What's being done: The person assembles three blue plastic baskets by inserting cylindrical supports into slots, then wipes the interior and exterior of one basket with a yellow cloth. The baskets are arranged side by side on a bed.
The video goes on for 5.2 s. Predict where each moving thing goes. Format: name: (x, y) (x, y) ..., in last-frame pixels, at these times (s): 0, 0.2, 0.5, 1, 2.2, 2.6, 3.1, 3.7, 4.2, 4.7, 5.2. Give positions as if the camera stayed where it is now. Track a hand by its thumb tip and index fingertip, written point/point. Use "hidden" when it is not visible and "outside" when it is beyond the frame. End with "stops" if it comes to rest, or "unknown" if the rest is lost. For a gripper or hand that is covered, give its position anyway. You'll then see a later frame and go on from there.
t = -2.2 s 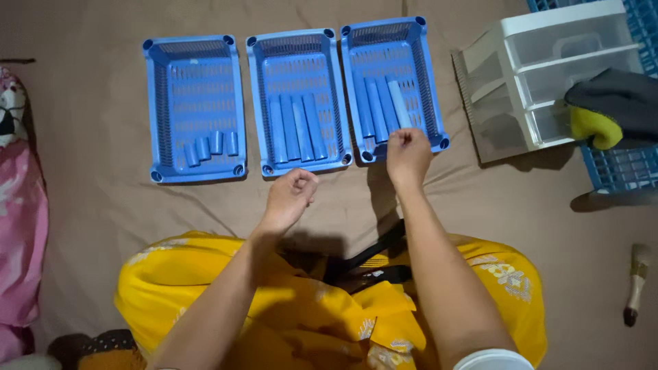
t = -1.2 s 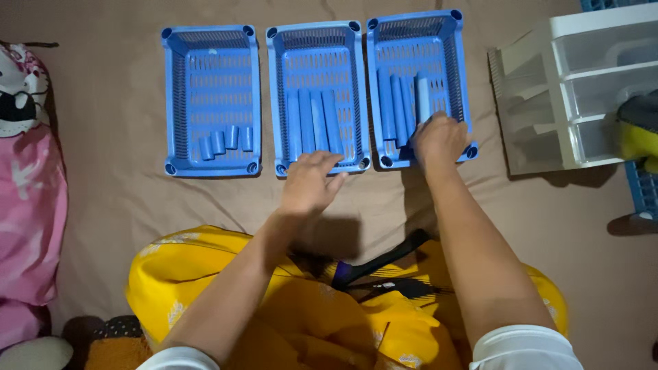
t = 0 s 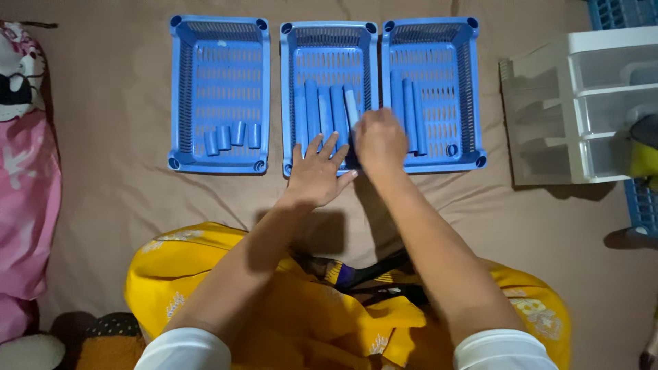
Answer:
blue plastic basket: (330, 98) (330, 98) (330, 98) (330, 98) (330, 98) (330, 98) (323, 94) (318, 68) stops
pale blue long tube: (354, 117) (365, 107) stops
long blue tube: (419, 117) (419, 117) (418, 110) (340, 108) (312, 119) (314, 93) stops
long blue tube: (397, 102) (397, 102) (397, 102) (397, 102) (397, 102) (400, 105) (341, 104) (337, 83) stops
small blue cap: (451, 150) (451, 150) (451, 150) (451, 150) (451, 150) (451, 150) (451, 150) hidden hidden (410, 156) (405, 162)
left hand: (352, 175)/(342, 146) (357, 174)/(345, 144) (356, 173)/(343, 147) (342, 144)/(334, 135) (327, 160)/(323, 148) (334, 167)/(327, 159) (341, 177)/(335, 165) (351, 165)/(344, 153) (384, 164)/(382, 159) (379, 162)/(382, 154) (359, 137)/(364, 140)
right hand: (364, 123)/(369, 123) (410, 121)/(420, 112) (415, 126)/(424, 122) (344, 123)/(351, 122) (350, 125)/(360, 121) (397, 128)/(409, 125) (336, 131)/(353, 130) (445, 134)/(445, 133) (443, 136)/(448, 127) (410, 154)/(407, 149) (405, 160)/(403, 156)

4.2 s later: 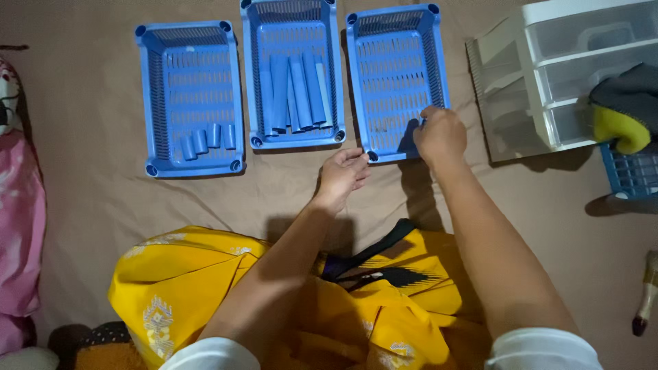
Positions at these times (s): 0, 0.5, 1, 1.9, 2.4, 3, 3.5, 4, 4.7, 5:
blue plastic basket: (398, 83) (402, 83) (405, 90) (402, 98) (404, 100) (398, 99) (409, 100) (413, 102) (421, 99) (411, 94)
small blue cap: hidden (385, 147) (381, 154) (368, 159) (361, 160) hidden hidden hidden hidden hidden
yellow and grey cloth: (625, 109) (625, 109) (625, 109) (625, 109) (625, 109) (625, 109) (625, 109) (625, 109) (625, 109) (642, 94)
left hand: (365, 158)/(363, 153) (361, 157)/(364, 149) (339, 133)/(344, 136) (351, 161)/(350, 154) (351, 163)/(357, 154) (357, 158)/(353, 159) (356, 164)/(351, 163) (371, 157)/(366, 150) (446, 159)/(446, 158) (519, 121)/(528, 108)
right hand: (421, 126)/(426, 117) (389, 146)/(386, 142) (385, 152)/(383, 149) (372, 156)/(371, 154) (366, 156)/(364, 154) (380, 171)/(382, 165) (444, 129)/(460, 126) (431, 145)/(430, 142) (608, 127)/(654, 102) (593, 130)/(616, 115)

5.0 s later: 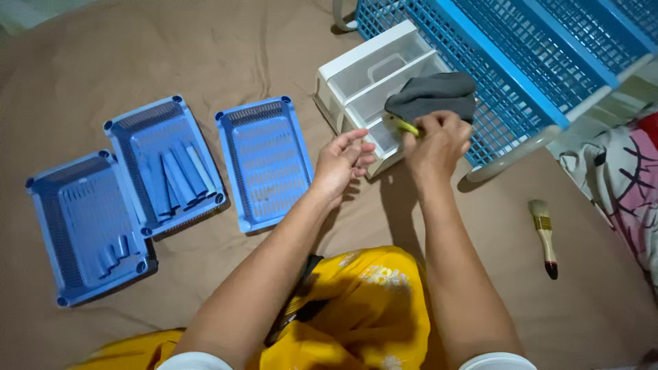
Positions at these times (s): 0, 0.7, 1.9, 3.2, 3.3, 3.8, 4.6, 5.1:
yellow and grey cloth: (432, 101) (275, 189) (264, 210) (279, 187) (275, 186) (275, 188) (276, 194) (262, 225)
left hand: (358, 146)/(364, 132) (257, 194)/(264, 183) (206, 244)/(216, 207) (181, 204)/(176, 198) (173, 195)/(176, 191) (186, 204)/(182, 198) (172, 199)/(176, 204) (183, 221)/(184, 220)
right hand: (411, 137)/(418, 122) (276, 147)/(271, 141) (312, 153)/(306, 148) (324, 143)/(321, 135) (324, 144)/(320, 137) (323, 178)/(323, 155) (319, 151)/(324, 155) (297, 187)/(302, 189)

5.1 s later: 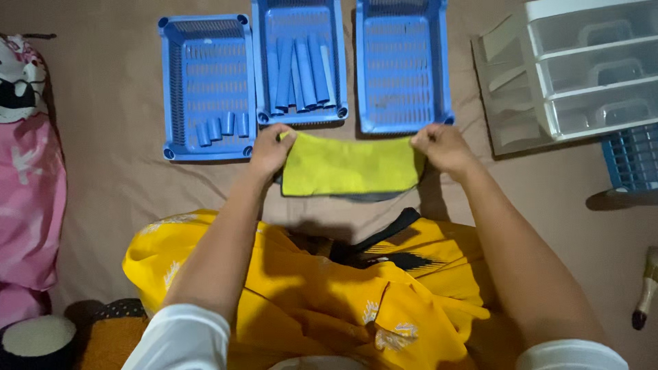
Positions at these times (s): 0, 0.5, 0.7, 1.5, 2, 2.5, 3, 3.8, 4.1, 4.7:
yellow and grey cloth: (352, 166) (352, 140) (355, 141) (354, 146) (351, 147) (319, 143) (314, 146) (334, 146) (392, 141) (499, 117)
left hand: (292, 135)/(290, 136) (299, 147)/(275, 134) (298, 156)/(283, 150) (281, 157)/(277, 156) (291, 160)/(277, 157) (281, 154)/(290, 158) (292, 158)/(291, 158) (327, 132)/(332, 126) (368, 115)/(372, 126) (368, 136)/(370, 135)
right hand: (415, 141)/(418, 144) (425, 133)/(435, 138) (416, 134)/(420, 141) (417, 145)/(428, 151) (406, 154)/(423, 163) (298, 143)/(309, 141) (335, 146)/(350, 148) (340, 145)/(353, 133) (394, 140)/(394, 134) (500, 113)/(510, 91)

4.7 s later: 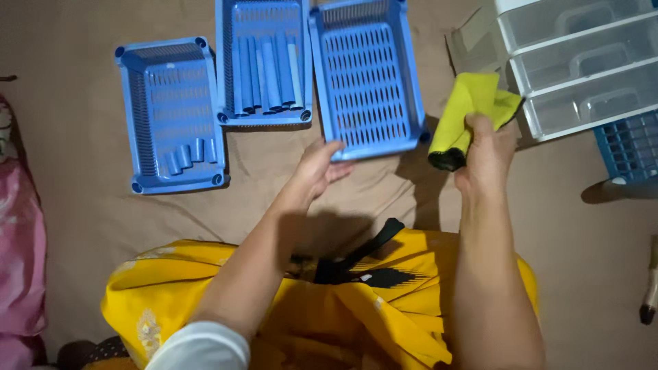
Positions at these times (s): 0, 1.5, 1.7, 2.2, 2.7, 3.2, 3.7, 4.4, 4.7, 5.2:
blue plastic basket: (365, 78) (299, 118) (299, 121) (300, 123) (305, 124) (320, 125) (324, 145) (321, 155) (326, 151) (359, 171)
yellow and grey cloth: (470, 118) (292, 197) (325, 184) (329, 180) (330, 190) (342, 167) (338, 164) (310, 196) (369, 145) (334, 154)
left hand: (342, 143)/(346, 141) (273, 185)/(288, 172) (272, 186)/(290, 176) (265, 183)/(288, 172) (261, 177)/(283, 172) (294, 186)/(292, 168) (273, 186)/(290, 169) (262, 179)/(275, 167) (265, 181)/(280, 167) (285, 188)/(304, 183)
right hand: (470, 114)/(480, 88) (307, 218)/(300, 195) (335, 205)/(331, 187) (335, 206)/(333, 184) (341, 205)/(335, 184) (336, 174)/(340, 156) (347, 189)/(342, 163) (334, 212)/(318, 196) (378, 168)/(385, 139) (345, 178)/(332, 148)

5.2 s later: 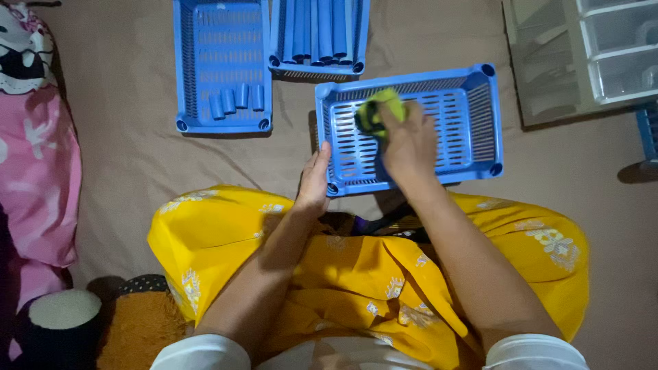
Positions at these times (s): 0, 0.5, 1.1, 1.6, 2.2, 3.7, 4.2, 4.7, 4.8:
blue plastic basket: (409, 129) (408, 130) (372, 104) (360, 107) (332, 110) (325, 94) (329, 99) (379, 95) (389, 92)
yellow and grey cloth: (379, 113) (375, 112) (396, 130) (394, 138) (349, 162) (369, 155) (375, 158) (408, 124) (410, 124)
left hand: (323, 147)/(341, 145) (326, 147)/(339, 139) (298, 132)/(307, 115) (286, 121)/(304, 114) (320, 142)/(334, 135) (298, 118)/(313, 111) (298, 113)/(317, 108) (298, 123)/(334, 110) (296, 132)/(331, 111)
right hand: (388, 140)/(379, 107) (381, 140)/(380, 105) (397, 152)/(396, 130) (410, 154)/(400, 136) (359, 183)/(354, 163) (382, 174)/(370, 158) (390, 177)/(382, 158) (404, 132)/(404, 115) (407, 132)/(407, 115)

